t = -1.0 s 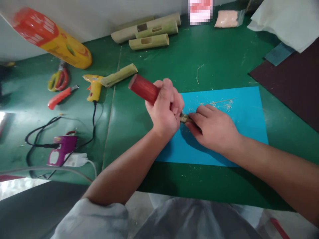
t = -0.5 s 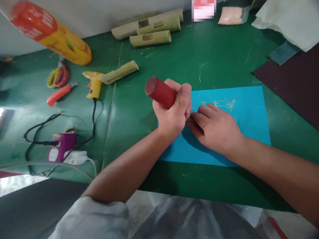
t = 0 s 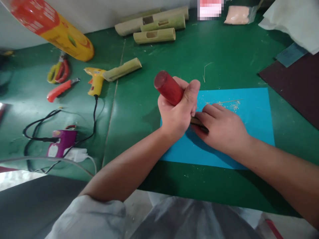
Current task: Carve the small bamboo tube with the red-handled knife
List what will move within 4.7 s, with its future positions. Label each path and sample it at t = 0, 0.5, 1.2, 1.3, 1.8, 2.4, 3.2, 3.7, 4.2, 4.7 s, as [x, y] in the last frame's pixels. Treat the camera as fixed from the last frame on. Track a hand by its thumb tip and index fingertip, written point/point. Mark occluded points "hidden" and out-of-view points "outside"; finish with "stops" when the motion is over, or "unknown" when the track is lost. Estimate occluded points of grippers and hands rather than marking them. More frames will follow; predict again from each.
red-handled carving knife: [174, 95] [170, 91] [175, 93] [176, 95] [163, 90] [175, 91] [170, 88] [183, 93] [178, 92] [171, 92]
left hand: [200, 80]/[188, 97] [186, 64]/[183, 102] [199, 73]/[187, 96] [201, 75]/[189, 99] [177, 56]/[175, 102] [201, 74]/[186, 97] [193, 61]/[181, 95] [215, 71]/[189, 102] [202, 70]/[187, 99] [194, 62]/[182, 103]

